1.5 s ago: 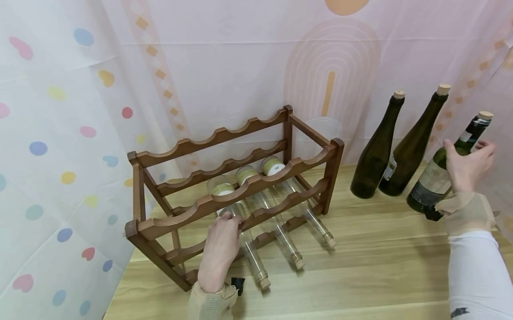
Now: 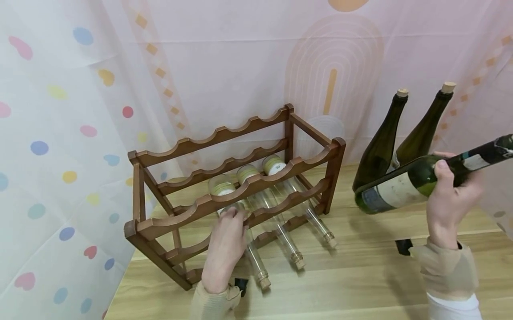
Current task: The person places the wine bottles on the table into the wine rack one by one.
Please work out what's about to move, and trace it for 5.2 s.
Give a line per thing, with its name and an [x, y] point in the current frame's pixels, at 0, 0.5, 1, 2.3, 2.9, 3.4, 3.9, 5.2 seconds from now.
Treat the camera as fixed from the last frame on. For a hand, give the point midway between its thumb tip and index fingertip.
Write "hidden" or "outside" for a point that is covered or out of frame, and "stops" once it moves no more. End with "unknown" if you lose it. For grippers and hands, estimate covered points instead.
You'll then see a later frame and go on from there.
green wine bottle with cream label: [421, 179] [383, 198] [368, 206] [325, 226] [323, 234] [308, 260] [284, 282] [229, 272]
left hand: [237, 219] [300, 219] [306, 223] [287, 229] [275, 230] [200, 204] [194, 208] [188, 209]
right hand: [430, 155] [395, 175] [366, 182] [350, 219] [341, 241] [330, 272] [304, 302] [236, 305]

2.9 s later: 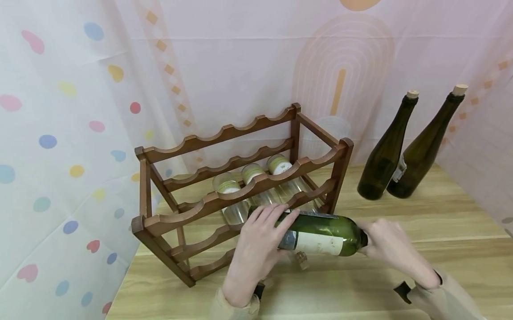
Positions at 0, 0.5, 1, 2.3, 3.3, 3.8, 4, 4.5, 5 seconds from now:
green wine bottle with cream label: [329, 235] [313, 261] [288, 283] [233, 271] [211, 235] stops
left hand: [281, 229] [207, 202] [200, 205] [194, 206] stops
right hand: [347, 242] [335, 273] [309, 302] [240, 303] [204, 269] [206, 270] [206, 272] [209, 277] [209, 277]

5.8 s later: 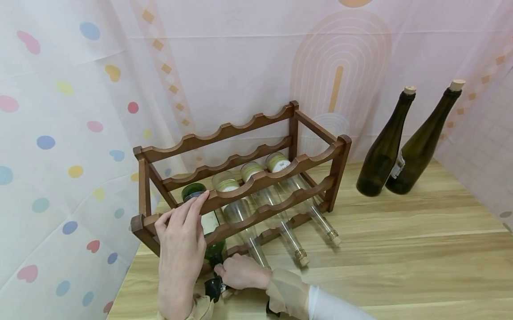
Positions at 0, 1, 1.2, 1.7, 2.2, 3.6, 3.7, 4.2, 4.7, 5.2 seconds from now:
slender dark olive wine bottle: [384, 148] [384, 148] [384, 148] [384, 148] [383, 148] [388, 154] [391, 154] [409, 163] [408, 180] [395, 195]
left hand: [192, 204] [193, 204] [193, 204] [193, 204] [193, 205] [195, 204] [196, 203] [203, 196] [244, 199] [289, 210]
right hand: [211, 274] [250, 234] [282, 205] [374, 141] [378, 126] [379, 136] [382, 137] [396, 148] [397, 163] [391, 177]

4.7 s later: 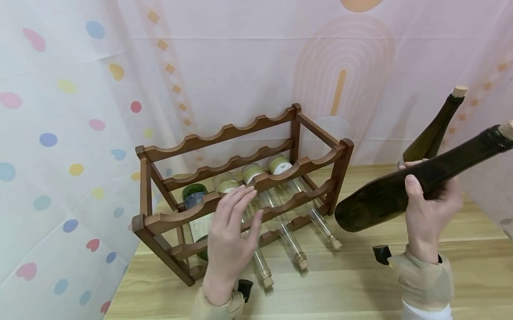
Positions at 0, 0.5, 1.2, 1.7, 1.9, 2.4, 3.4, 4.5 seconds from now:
slender dark olive wine bottle: [413, 185] [400, 200] [393, 208] [395, 210] [392, 206] [374, 206] [365, 221] [368, 222]
left hand: [246, 200] [290, 213] [313, 231] [315, 231] [310, 228] [291, 221] [295, 227] [306, 230]
right hand: [400, 167] [394, 181] [383, 191] [384, 193] [380, 189] [370, 212] [374, 206] [389, 220]

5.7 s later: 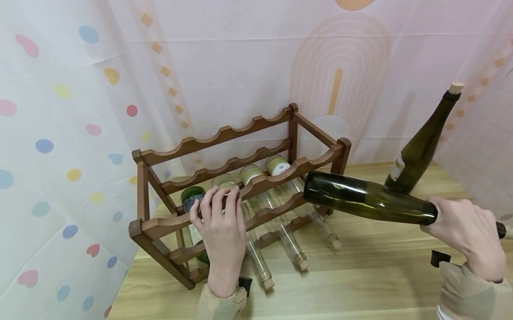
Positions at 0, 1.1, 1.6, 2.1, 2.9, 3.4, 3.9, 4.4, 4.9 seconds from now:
slender dark olive wine bottle: [386, 204] [347, 193] [324, 187] [311, 178] [306, 171] [303, 169] stops
right hand: [418, 221] [364, 217] [342, 214] [326, 206] [310, 197] [308, 192] [307, 191] [312, 190] [312, 196]

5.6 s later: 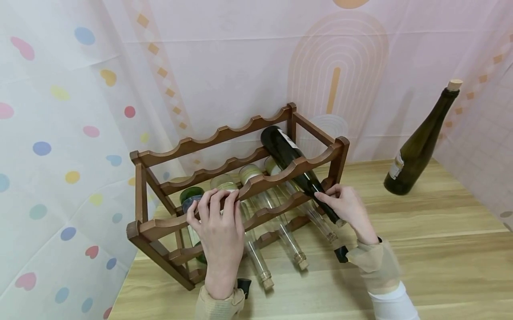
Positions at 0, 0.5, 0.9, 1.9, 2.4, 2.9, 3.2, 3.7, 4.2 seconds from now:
right hand: [308, 195] [308, 193] [308, 196] [308, 198] [306, 196] [307, 195] [306, 196] [325, 182] [381, 145]

